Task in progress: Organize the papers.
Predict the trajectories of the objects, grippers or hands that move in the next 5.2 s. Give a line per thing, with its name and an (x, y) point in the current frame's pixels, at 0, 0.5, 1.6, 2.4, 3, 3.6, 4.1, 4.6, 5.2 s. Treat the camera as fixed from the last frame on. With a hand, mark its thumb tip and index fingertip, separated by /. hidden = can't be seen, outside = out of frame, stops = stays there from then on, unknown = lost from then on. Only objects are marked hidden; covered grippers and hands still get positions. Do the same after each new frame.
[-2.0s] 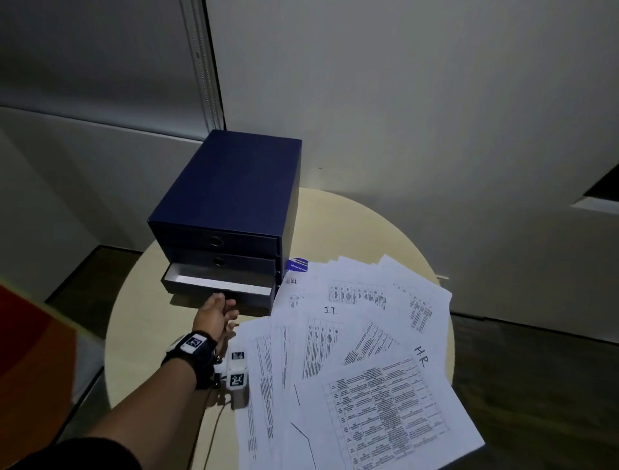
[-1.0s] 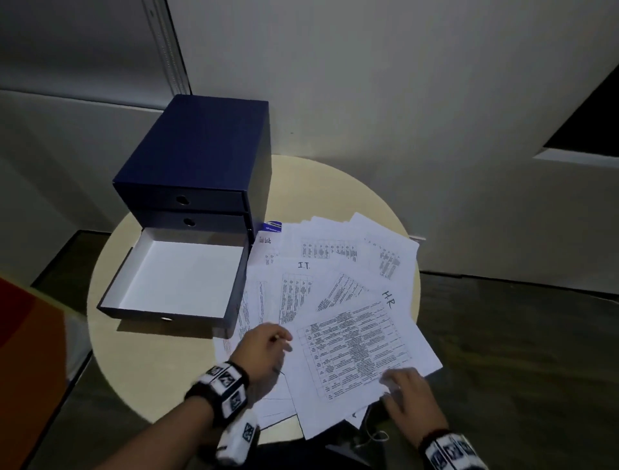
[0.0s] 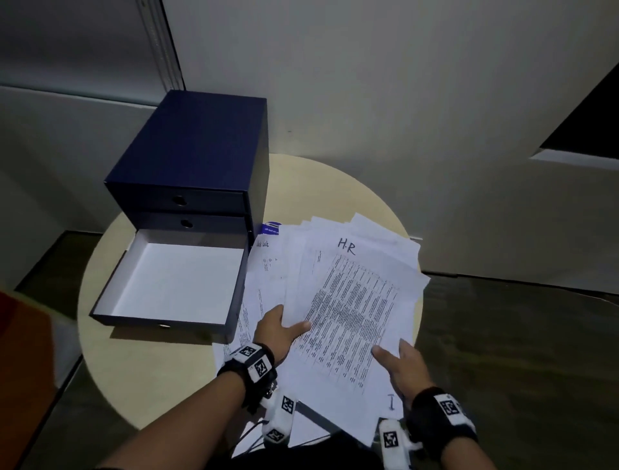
stack of printed white papers: (339, 325) (332, 335) (326, 325) (331, 331) (344, 311) (309, 333) (311, 337) (310, 336) (297, 337)
left hand: (311, 322)/(298, 323) (275, 330)/(259, 320) (270, 293)/(270, 291) (282, 327)/(278, 334) (308, 302)/(294, 292) (263, 340)/(259, 341) (264, 341)/(260, 343) (265, 342)/(259, 346) (265, 337)/(259, 340)
right hand: (369, 341)/(391, 334) (372, 362)/(386, 359) (368, 365)/(369, 360) (382, 367)/(389, 353) (371, 333)/(372, 316) (355, 351)/(381, 340) (398, 344)/(396, 349) (406, 346)/(405, 353) (425, 328)/(425, 326)

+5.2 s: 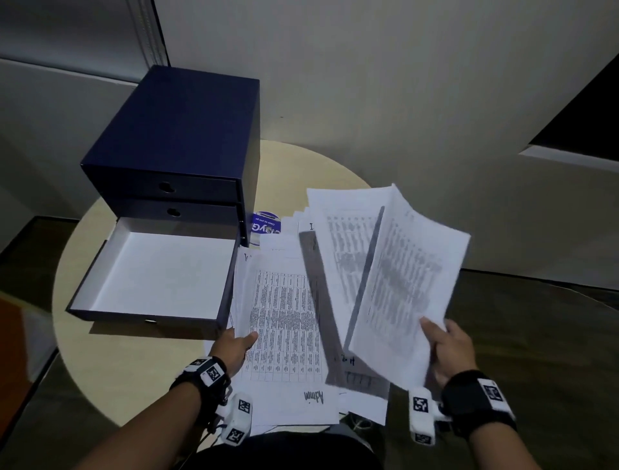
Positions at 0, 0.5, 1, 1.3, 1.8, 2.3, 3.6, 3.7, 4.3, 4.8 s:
stack of printed white papers: (288, 329) (290, 339) (288, 338) (288, 338) (284, 338) (293, 333) (293, 333) (293, 334) (306, 324) (301, 328)
left hand: (257, 331)/(251, 334) (261, 321)/(243, 326) (259, 337)/(253, 333) (261, 338)/(254, 335) (260, 329)/(252, 329) (261, 342)/(257, 332) (259, 342)/(254, 334) (259, 340)/(253, 334) (260, 317)/(250, 326) (261, 332)/(244, 331)
right hand: (421, 322)/(420, 321) (323, 352)/(336, 359) (366, 317)/(376, 318) (390, 315)/(393, 316) (410, 316)/(406, 309) (343, 350)/(351, 360) (434, 322)/(436, 315) (451, 310)/(455, 303) (361, 335)/(356, 340) (343, 370)/(342, 361)

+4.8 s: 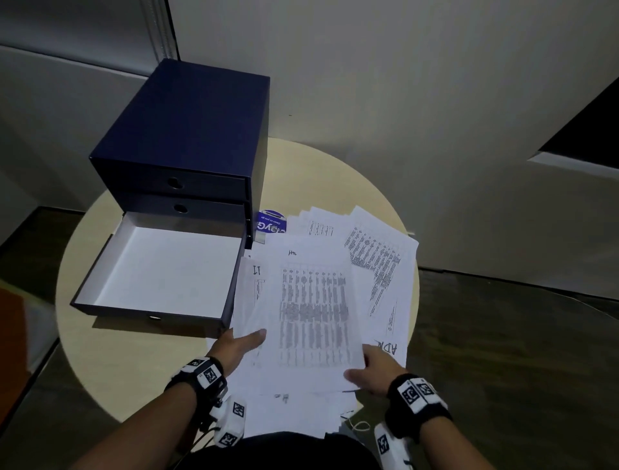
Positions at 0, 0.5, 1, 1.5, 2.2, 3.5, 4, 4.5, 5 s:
stack of printed white papers: (305, 329) (299, 326) (299, 325) (297, 328) (298, 331) (349, 323) (355, 334) stops
left hand: (265, 332)/(247, 330) (261, 342)/(253, 334) (259, 341)/(252, 334) (259, 342)/(253, 334) (268, 339)/(262, 332) (257, 341)/(226, 315) (258, 336)/(235, 310) (262, 342)/(274, 306) (265, 301)/(263, 302)
right hand: (346, 374)/(345, 364) (387, 321)/(413, 322) (400, 327)/(402, 327) (447, 291)/(450, 283) (342, 365)/(361, 372) (375, 344)/(380, 348) (380, 361)/(387, 365) stops

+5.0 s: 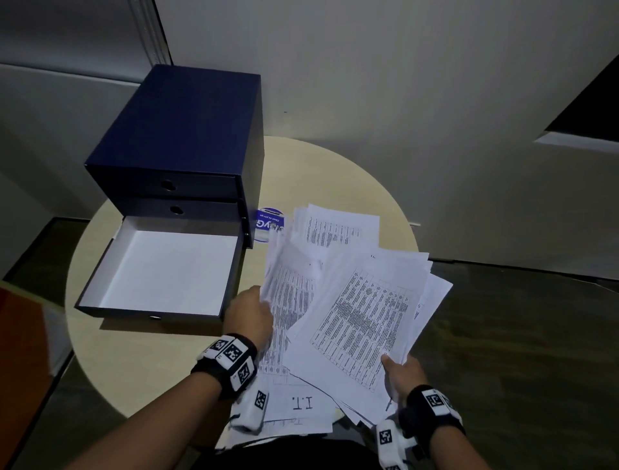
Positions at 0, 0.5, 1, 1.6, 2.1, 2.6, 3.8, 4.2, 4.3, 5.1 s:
stack of printed white papers: (354, 328) (352, 331) (333, 310) (347, 329) (357, 326) (355, 323) (350, 332) (340, 256) (331, 270) (296, 335)
left hand: (262, 297)/(261, 298) (201, 215)/(211, 201) (296, 271)/(282, 266) (292, 317)/(290, 308) (272, 324)/(258, 303) (266, 285)/(267, 283) (310, 312)/(292, 291) (284, 274)/(277, 259) (280, 284)/(275, 270) (255, 331)/(255, 336)
right hand: (381, 354)/(393, 357) (378, 352)/(387, 356) (376, 349)/(374, 350) (384, 367)/(384, 351) (386, 363)/(396, 362) (386, 365)/(393, 358) (383, 356)/(382, 336) (370, 300)/(378, 299) (356, 304)/(360, 310) (366, 307)/(377, 300)

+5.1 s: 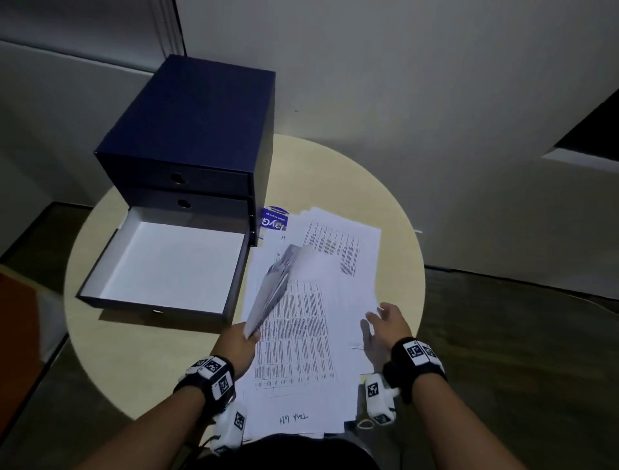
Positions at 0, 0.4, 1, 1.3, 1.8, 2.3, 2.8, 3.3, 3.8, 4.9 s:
left hand: (257, 331)/(256, 336) (259, 331)/(250, 339) (256, 328)/(248, 332) (256, 329)/(247, 333) (256, 329)/(248, 332) (271, 333)/(253, 330) (255, 340)/(245, 343) (249, 348)/(237, 338) (254, 345)/(245, 335) (278, 337)/(272, 324)
right hand: (370, 313)/(380, 307) (357, 307)/(361, 311) (408, 341)/(404, 336) (433, 334)/(430, 326) (440, 313)/(442, 300) (340, 361)/(338, 349) (355, 318)/(359, 322) (357, 306)/(334, 320) (364, 332)/(369, 337) (338, 357)/(340, 336)

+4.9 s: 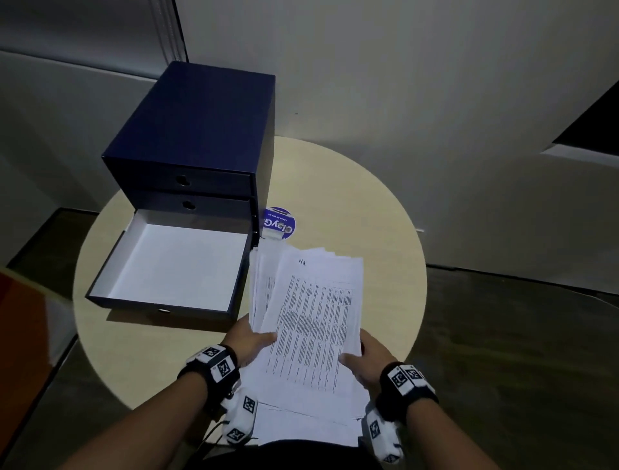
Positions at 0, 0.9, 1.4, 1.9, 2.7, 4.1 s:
stack of printed white papers: (309, 334) (357, 267) (357, 262) (358, 257) (357, 257) (345, 275)
left hand: (282, 334)/(276, 322) (281, 272)/(285, 259) unknown
right hand: (342, 353)/(343, 332) (393, 298)/(392, 301) unknown

